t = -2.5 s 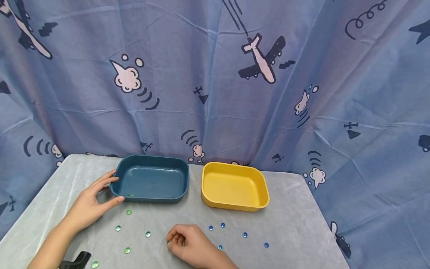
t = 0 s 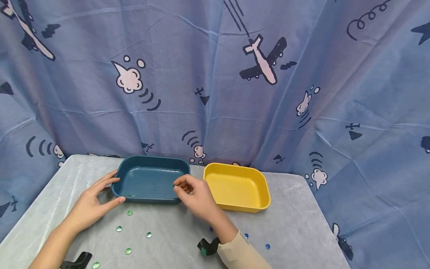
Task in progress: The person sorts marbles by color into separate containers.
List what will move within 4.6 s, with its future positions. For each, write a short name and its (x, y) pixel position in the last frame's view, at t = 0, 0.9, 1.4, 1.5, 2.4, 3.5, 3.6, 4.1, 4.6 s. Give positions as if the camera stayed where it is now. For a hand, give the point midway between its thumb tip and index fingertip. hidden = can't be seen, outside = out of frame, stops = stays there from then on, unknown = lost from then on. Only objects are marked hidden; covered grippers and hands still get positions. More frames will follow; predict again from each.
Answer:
green glass marble: (175, 186) (176, 175) (175, 175) (175, 188) stops
right hand: (182, 187) (183, 178) (182, 177) (182, 177) (182, 178) (164, 208) (161, 213) (155, 225) (155, 230)

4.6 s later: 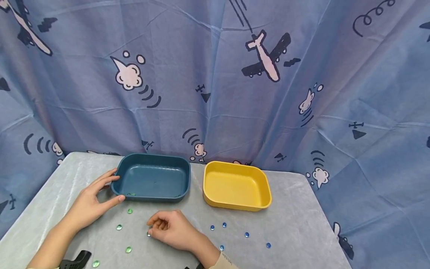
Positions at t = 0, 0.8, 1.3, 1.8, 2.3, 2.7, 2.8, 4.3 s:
green glass marble: (148, 234) (148, 234) (149, 232) (148, 231) (149, 225) (150, 217) (150, 215) (168, 178)
right hand: (155, 229) (153, 233) (154, 234) (155, 234) (155, 226) (157, 218) (157, 216) (173, 179)

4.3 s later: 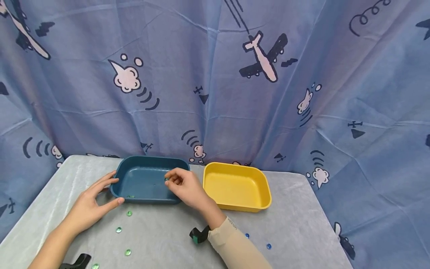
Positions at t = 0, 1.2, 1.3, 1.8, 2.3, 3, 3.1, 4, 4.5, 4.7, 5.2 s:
green glass marble: (167, 179) (133, 197) stops
green glass marble: (129, 214) (129, 214) (129, 214) (129, 214) (129, 214) (129, 214) (129, 214) (138, 219) (138, 216) (135, 215) (139, 207)
right hand: (172, 181) (165, 187) (161, 190) (143, 210) (135, 217) (133, 216) (132, 216) (143, 220) (142, 220) (140, 218) (143, 209)

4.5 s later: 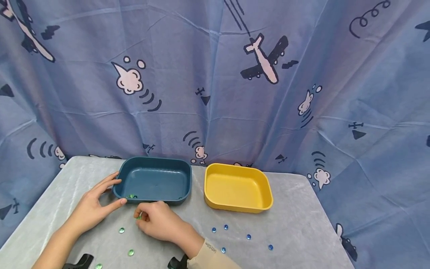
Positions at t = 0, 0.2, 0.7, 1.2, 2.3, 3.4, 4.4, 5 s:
green glass marble: (140, 216) (137, 216) (141, 207) (154, 191) (173, 179) hidden (174, 198) (174, 198)
right hand: (144, 220) (142, 218) (146, 209) (158, 194) (178, 179) (158, 193) (129, 223) (127, 232)

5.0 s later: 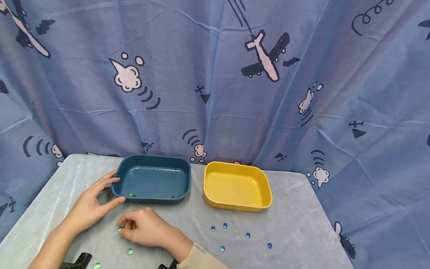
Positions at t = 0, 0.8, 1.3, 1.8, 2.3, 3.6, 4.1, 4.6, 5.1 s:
green glass marble: (120, 229) (120, 228) (121, 228) (121, 229) (120, 229) (147, 192) (165, 180) (172, 177) (176, 177)
right hand: (126, 231) (126, 230) (128, 230) (128, 230) (128, 229) (155, 193) (172, 181) (179, 178) (182, 177)

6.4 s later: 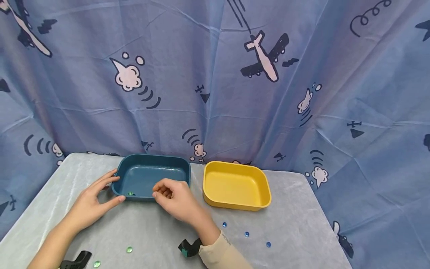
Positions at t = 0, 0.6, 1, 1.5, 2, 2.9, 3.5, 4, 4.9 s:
green glass marble: (130, 250) (130, 250) (130, 250) hidden hidden (129, 248) (129, 239) (136, 225) (157, 197)
right hand: (160, 194) (138, 226) (133, 238) (130, 243) (132, 251) (135, 252) (136, 241) (143, 225) (162, 199)

